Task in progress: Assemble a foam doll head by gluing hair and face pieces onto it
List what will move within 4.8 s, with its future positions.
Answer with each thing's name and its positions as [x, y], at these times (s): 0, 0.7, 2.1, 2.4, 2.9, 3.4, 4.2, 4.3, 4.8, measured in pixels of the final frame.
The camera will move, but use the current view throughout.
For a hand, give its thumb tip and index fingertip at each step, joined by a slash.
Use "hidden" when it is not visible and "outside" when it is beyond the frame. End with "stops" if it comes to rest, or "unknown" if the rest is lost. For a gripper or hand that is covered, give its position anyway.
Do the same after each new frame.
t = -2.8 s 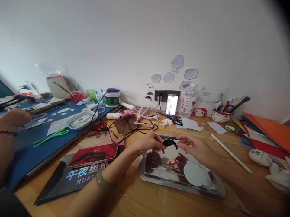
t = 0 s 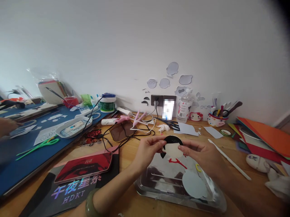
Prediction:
foam doll with black hair and red collar: [173, 148] [174, 145] [162, 148] [162, 148] [162, 148] [161, 149] stops
left hand: [168, 142]/[169, 138] [168, 144]/[168, 141] [152, 133]/[162, 130] [151, 133]/[161, 129] [150, 132]/[161, 128] [148, 132]/[162, 130] [152, 133]/[161, 130] stops
right hand: [179, 145]/[175, 142] [179, 146]/[175, 142] [169, 164]/[169, 158] [168, 164]/[170, 157] [170, 163]/[172, 150] [168, 162]/[171, 151] [168, 166]/[168, 162] stops

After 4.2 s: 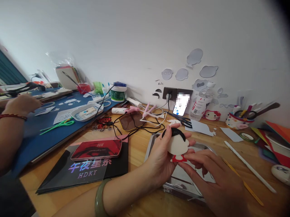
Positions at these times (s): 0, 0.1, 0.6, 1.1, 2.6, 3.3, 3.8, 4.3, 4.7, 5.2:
foam doll with black hair and red collar: [178, 145] [177, 145] [176, 145] [177, 145] [190, 145] [196, 138] [196, 139] [198, 139] [197, 142] [198, 142]
left hand: [169, 126]/[178, 125] [169, 126]/[179, 125] [168, 126]/[178, 125] [169, 126]/[178, 125] [170, 130]/[189, 143] [190, 146]/[195, 149] [191, 148]/[194, 150] [191, 149]/[193, 148] [192, 151]/[193, 152] [196, 156]/[194, 154]
right hand: [184, 163]/[185, 159] [185, 163]/[184, 160] [183, 164]/[184, 158] [183, 164]/[183, 158] [196, 142]/[195, 151] [207, 137]/[210, 148] [206, 137]/[210, 149] [208, 137]/[209, 146] [207, 138]/[206, 147] [206, 139]/[210, 150]

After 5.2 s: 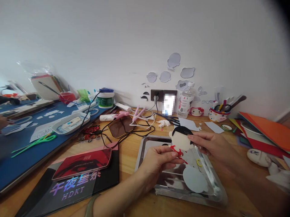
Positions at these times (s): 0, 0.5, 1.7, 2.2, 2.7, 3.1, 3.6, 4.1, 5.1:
foam doll with black hair and red collar: [181, 140] [171, 158] [169, 170] [168, 170] [168, 171] [166, 172] [167, 172] [167, 172] [169, 166]
left hand: [180, 154]/[180, 152] [166, 146]/[166, 147] [160, 160]/[160, 162] [160, 160]/[160, 162] [163, 158]/[164, 159] [166, 169]/[169, 169] [165, 172]/[169, 173] [165, 171]/[169, 172] [163, 172]/[167, 167]
right hand: [188, 136]/[193, 146] [175, 151]/[182, 161] [171, 162]/[174, 164] [170, 162]/[173, 164] [174, 160]/[175, 163] [176, 179]/[176, 186] [176, 179]/[176, 187] [176, 180]/[176, 189] [181, 165]/[180, 170]

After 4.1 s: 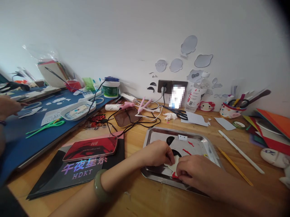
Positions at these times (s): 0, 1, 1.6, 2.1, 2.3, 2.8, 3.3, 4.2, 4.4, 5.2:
foam doll with black hair and red collar: [174, 164] [177, 158] [177, 156] [177, 155] [176, 155] [175, 155] [175, 155] [179, 156] stops
small curved yellow foam piece: hidden hidden hidden hidden hidden hidden hidden [201, 154] [202, 153] [186, 151]
left hand: [171, 163]/[175, 164] [169, 163]/[172, 159] [170, 161]/[172, 158] [171, 161]/[173, 159] [170, 160]/[173, 159] [170, 160]/[173, 159] [170, 160]/[173, 158] [169, 139]/[171, 141] [169, 138]/[173, 140] [192, 158]/[185, 152]
right hand: [182, 172]/[182, 180] [188, 158]/[186, 163] [188, 154]/[183, 157] [189, 159]/[182, 160] [187, 163]/[182, 165] [182, 167]/[180, 172] [183, 166]/[181, 170] [208, 156]/[206, 156] [210, 156]/[207, 156] [190, 152]/[185, 143]

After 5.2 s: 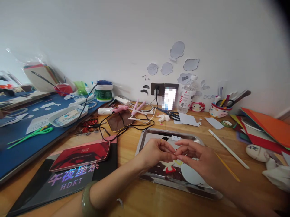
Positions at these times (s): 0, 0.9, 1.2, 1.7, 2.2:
foam doll with black hair and red collar: [168, 164] [168, 164] [167, 158] [169, 159] [171, 159]
small curved yellow foam piece: [176, 152] [178, 147] [179, 145] [189, 150] hidden
left hand: [181, 159]/[176, 153] [165, 147]/[163, 144] [163, 157]/[159, 145] [164, 154]/[158, 147] [165, 154]/[159, 148]
right hand: [180, 153]/[175, 144] [182, 149]/[180, 147] [183, 146]/[181, 147] [194, 148]/[194, 152] [185, 151]/[179, 148]

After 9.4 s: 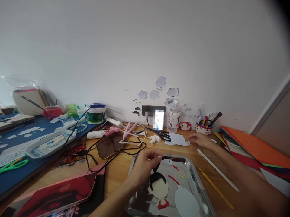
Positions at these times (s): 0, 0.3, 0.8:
right hand: [188, 138]/[188, 138] [187, 141]/[187, 141] [181, 131]/[177, 128]

